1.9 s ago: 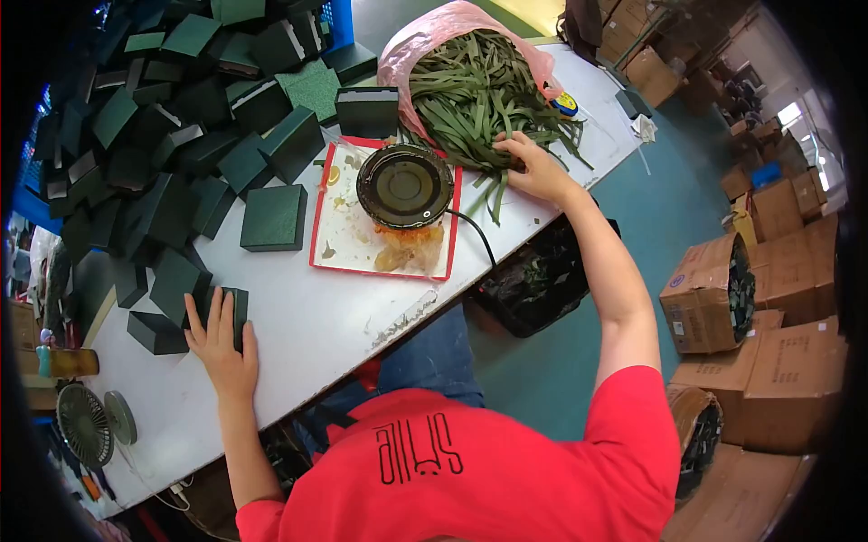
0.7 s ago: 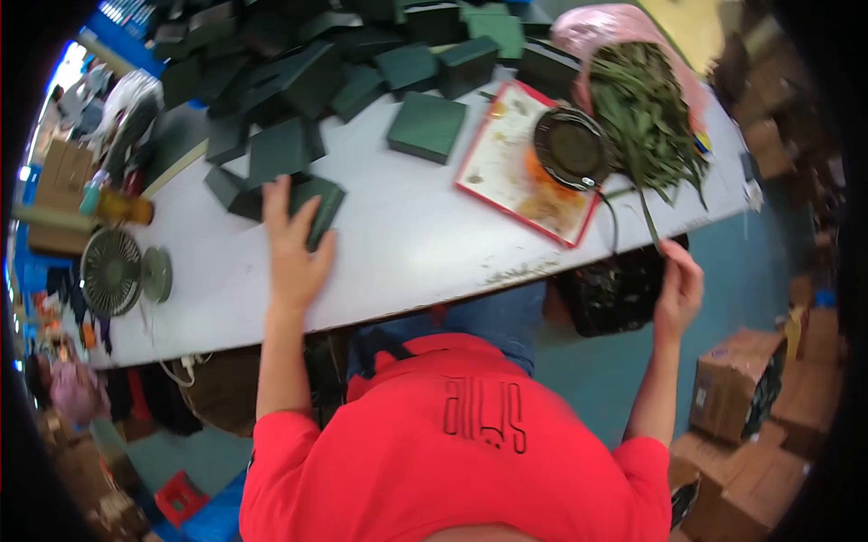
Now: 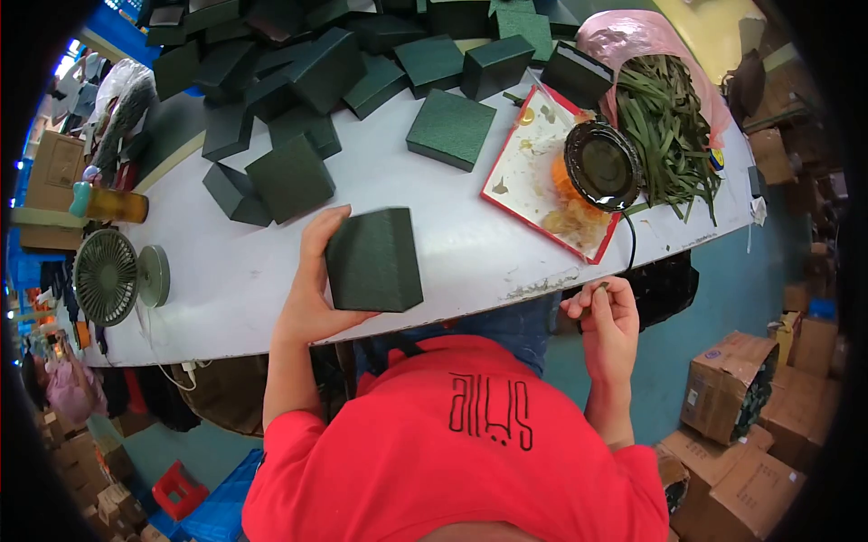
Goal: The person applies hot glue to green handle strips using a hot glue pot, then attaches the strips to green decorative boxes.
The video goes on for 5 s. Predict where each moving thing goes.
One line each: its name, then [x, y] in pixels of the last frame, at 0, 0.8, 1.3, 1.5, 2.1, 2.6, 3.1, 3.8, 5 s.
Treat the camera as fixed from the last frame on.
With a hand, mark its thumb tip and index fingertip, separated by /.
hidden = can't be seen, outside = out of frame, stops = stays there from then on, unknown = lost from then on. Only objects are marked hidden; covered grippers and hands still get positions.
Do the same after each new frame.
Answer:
dark green box: [374, 260] [403, 247] [403, 247] [411, 250] [436, 262] [465, 278] [470, 291] [472, 270] [440, 264]
green handle strip: [598, 289] [615, 228] [614, 225] [612, 226] [580, 263] [482, 314] [485, 320] [515, 303] [548, 271]
left hand: [378, 307]/[351, 222] [417, 282]/[416, 207] [417, 280]/[415, 208] unknown
right hand: [598, 290]/[594, 286] [624, 223]/[616, 225] [622, 211]/[613, 218] [621, 210]/[615, 221] [581, 269]/[579, 274] [483, 313]/[491, 322] [477, 316]/[493, 333] [498, 318]/[474, 331] [637, 237]/[623, 235]

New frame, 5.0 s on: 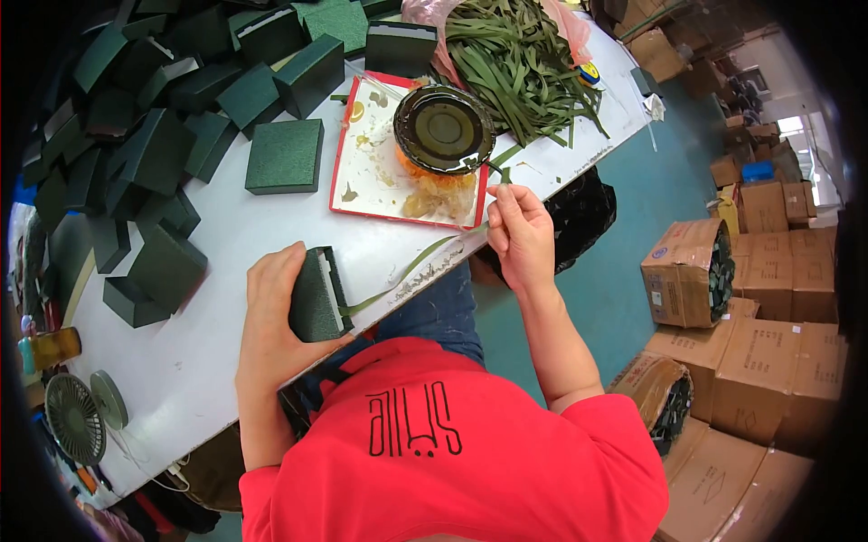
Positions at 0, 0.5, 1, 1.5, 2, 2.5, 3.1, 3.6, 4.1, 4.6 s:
dark green box: [319, 294] [298, 289] [307, 294] [291, 287] [299, 293] [277, 296] stops
green handle strip: [420, 260] [404, 263] [417, 267] [400, 251] [415, 255] [403, 255] [380, 258] [349, 255] [440, 233] [462, 256]
small metal snips: hidden hidden hidden hidden hidden hidden [607, 107] [637, 122] [516, 257] [491, 264]
left hand: [339, 337]/[305, 248] [316, 330]/[275, 246] [322, 333]/[289, 248] [314, 323]/[267, 245] [326, 318]/[302, 240] [401, 271]/[406, 265] [380, 248]/[383, 241] [330, 200]/[339, 179] [441, 236]/[444, 227] [460, 256]/[465, 253]
right hand: [505, 188]/[489, 192] [506, 184]/[490, 185] [495, 184]/[486, 187] [500, 185]/[489, 187] [478, 214]/[480, 212] [570, 161]/[557, 164] [604, 114]/[607, 122] [637, 121]/[632, 126] [515, 273]/[491, 259] [497, 270]/[473, 257]

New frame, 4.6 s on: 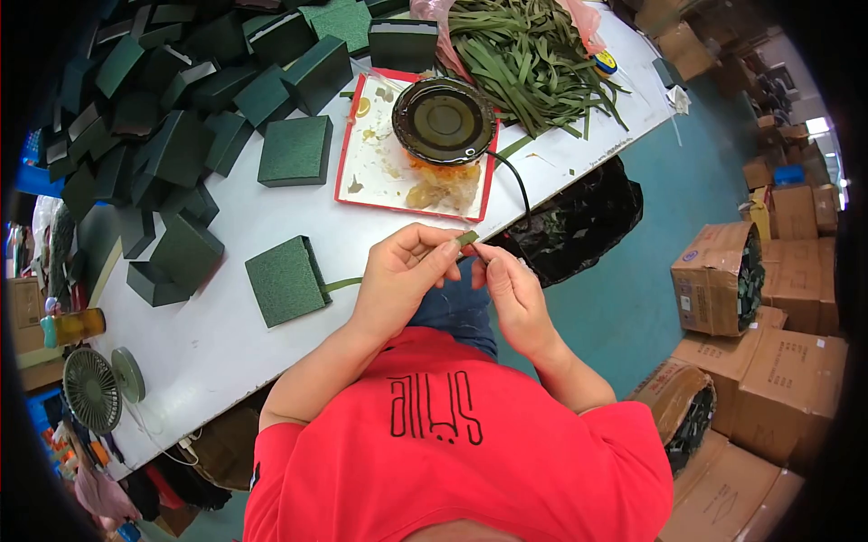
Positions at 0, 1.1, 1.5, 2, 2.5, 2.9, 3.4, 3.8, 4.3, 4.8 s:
dark green box: [287, 280] [287, 280] [287, 280] [287, 280] [287, 280] [301, 274] [333, 285] [307, 282] [298, 274] [285, 275]
green handle strip: [454, 245] [467, 256] [361, 283] [404, 229] [397, 251] [394, 250] [443, 261] [418, 254] [404, 245] [445, 250]
small metal snips: [480, 253] [480, 262] [626, 142] [618, 91] [624, 113] stops
left hand: [451, 245]/[458, 242] [462, 257]/[470, 252] [462, 277]/[473, 266] [401, 238]/[406, 226] [384, 274]/[384, 236] [319, 320]/[284, 232] [350, 330]/[317, 233] [325, 326]/[285, 234] [315, 310]/[287, 231] [431, 267]/[436, 261]
right hand: [490, 261]/[470, 248] [490, 267]/[470, 280] [624, 149]/[635, 147] [625, 87]/[619, 85] [395, 268]/[389, 238] [473, 210]/[460, 202] [491, 177]/[485, 174] [508, 169]/[502, 172] [487, 199]/[487, 199] [458, 256]/[456, 249]

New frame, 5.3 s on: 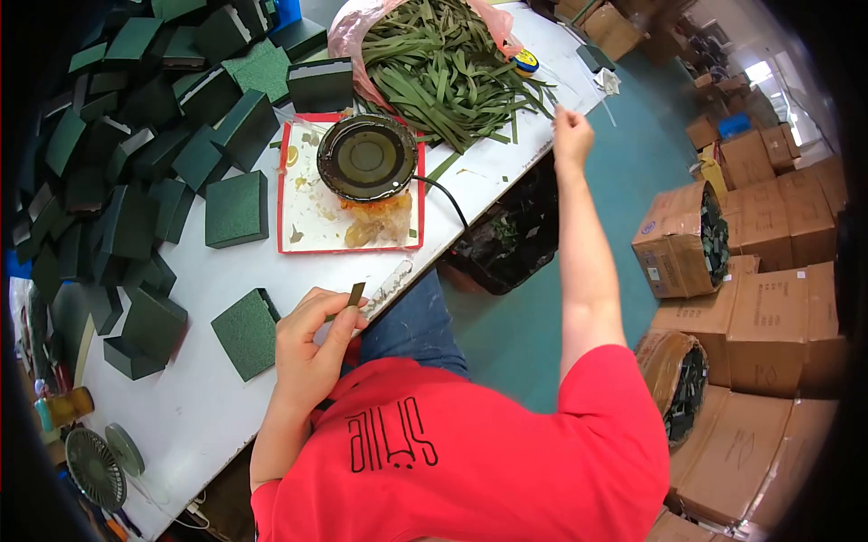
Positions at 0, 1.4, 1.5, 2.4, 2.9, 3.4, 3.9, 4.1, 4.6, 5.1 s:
dark green box: [248, 333] [248, 333] [248, 333] [248, 333] [248, 333] [258, 327] [277, 334] [265, 332] [289, 334] [312, 333]
green handle strip: [354, 298] [388, 289] [389, 289] [331, 295] [339, 260] [339, 295] [366, 288] [365, 270] [378, 292] [383, 288]
small metal snips: [553, 102] [407, 291] [406, 293] [563, 104] [552, 110] stops
left hand: [350, 310]/[359, 302] [382, 303]/[391, 293] [383, 304]/[392, 294] [329, 279]/[334, 264] [332, 278]/[339, 255] [286, 363]/[236, 291] [301, 371]/[255, 293] [287, 367]/[239, 294] [312, 371]/[267, 290] [335, 370]/[296, 288]
right hand: [557, 106]/[555, 118] [416, 293]/[403, 288] [415, 293]/[403, 291] [562, 109]/[574, 105] [393, 295]/[364, 236] [382, 251]/[376, 242] [438, 201]/[430, 203] [432, 202]/[431, 207] [417, 208]/[411, 207] [406, 204]/[400, 211]

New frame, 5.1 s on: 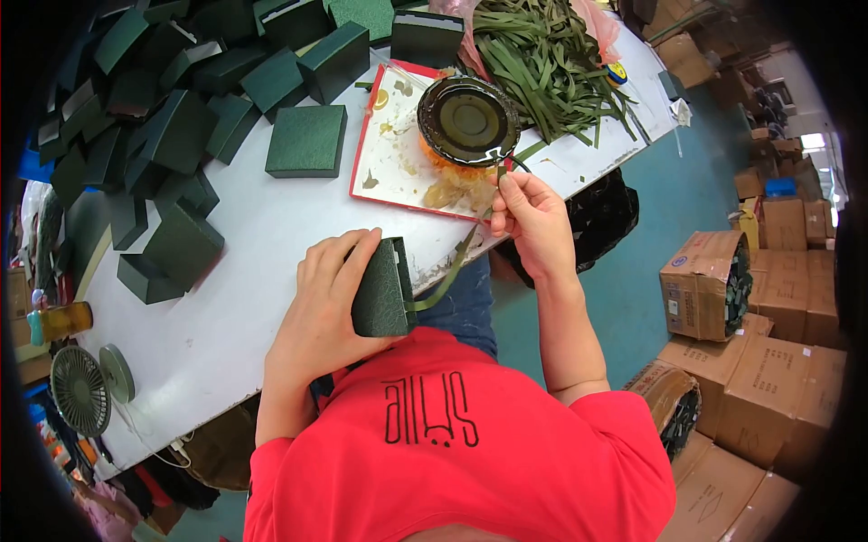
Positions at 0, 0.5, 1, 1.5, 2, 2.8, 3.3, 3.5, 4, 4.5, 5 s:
dark green box: [382, 287] [384, 287] [384, 286] [372, 300] [370, 310] [382, 315] [382, 316] [384, 311] [375, 295] [345, 281] [329, 292]
green handle strip: [460, 256] [461, 251] [460, 256] [453, 309] [445, 321] [432, 335] [432, 332] [432, 322] [432, 297] [447, 270] [474, 279]
left hand: [389, 332]/[376, 235] [390, 335]/[377, 235] [390, 331]/[377, 233] [382, 343]/[380, 241] [376, 354]/[382, 252] [381, 347]/[397, 265] [379, 344]/[398, 262] [380, 340]/[396, 258] [378, 331]/[383, 245] [377, 339]/[325, 216] [354, 348]/[318, 229]
right hand: [505, 178]/[494, 183] [499, 166]/[492, 179] [502, 166]/[499, 181] [467, 233]/[465, 245] [414, 277]/[424, 289] [419, 281]/[431, 300] [413, 276]/[429, 293] [420, 273]/[426, 286] [419, 253]/[425, 250] [474, 217]/[455, 220] [504, 253]/[451, 239]

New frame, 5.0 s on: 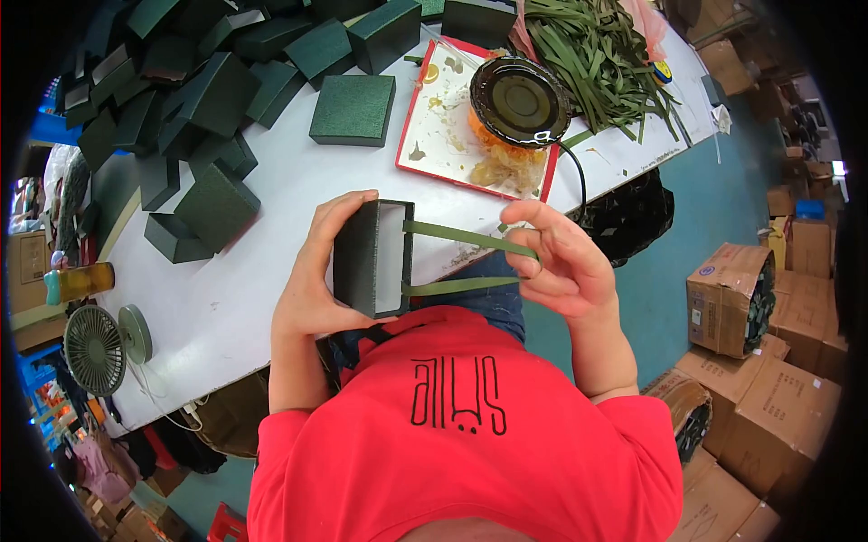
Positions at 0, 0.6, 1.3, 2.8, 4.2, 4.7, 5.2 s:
dark green box: [374, 257] [327, 232] [320, 224] hidden [395, 256] [404, 271] [385, 241]
green handle strip: [522, 257] [399, 175] hidden hidden [384, 266] [395, 274] [379, 249]
green handle strip: hidden hidden [599, 125] [549, 171] [429, 301] [438, 319] [427, 260]
left hand: [390, 319]/[365, 194] [348, 257]/[322, 194] [345, 269]/[329, 259] unknown
right hand: [555, 233]/[502, 214] [586, 178]/[584, 176] [592, 125]/[602, 129] [555, 158]/[546, 166] [429, 289]/[440, 300] [425, 297]/[446, 311] [475, 233]/[462, 230]

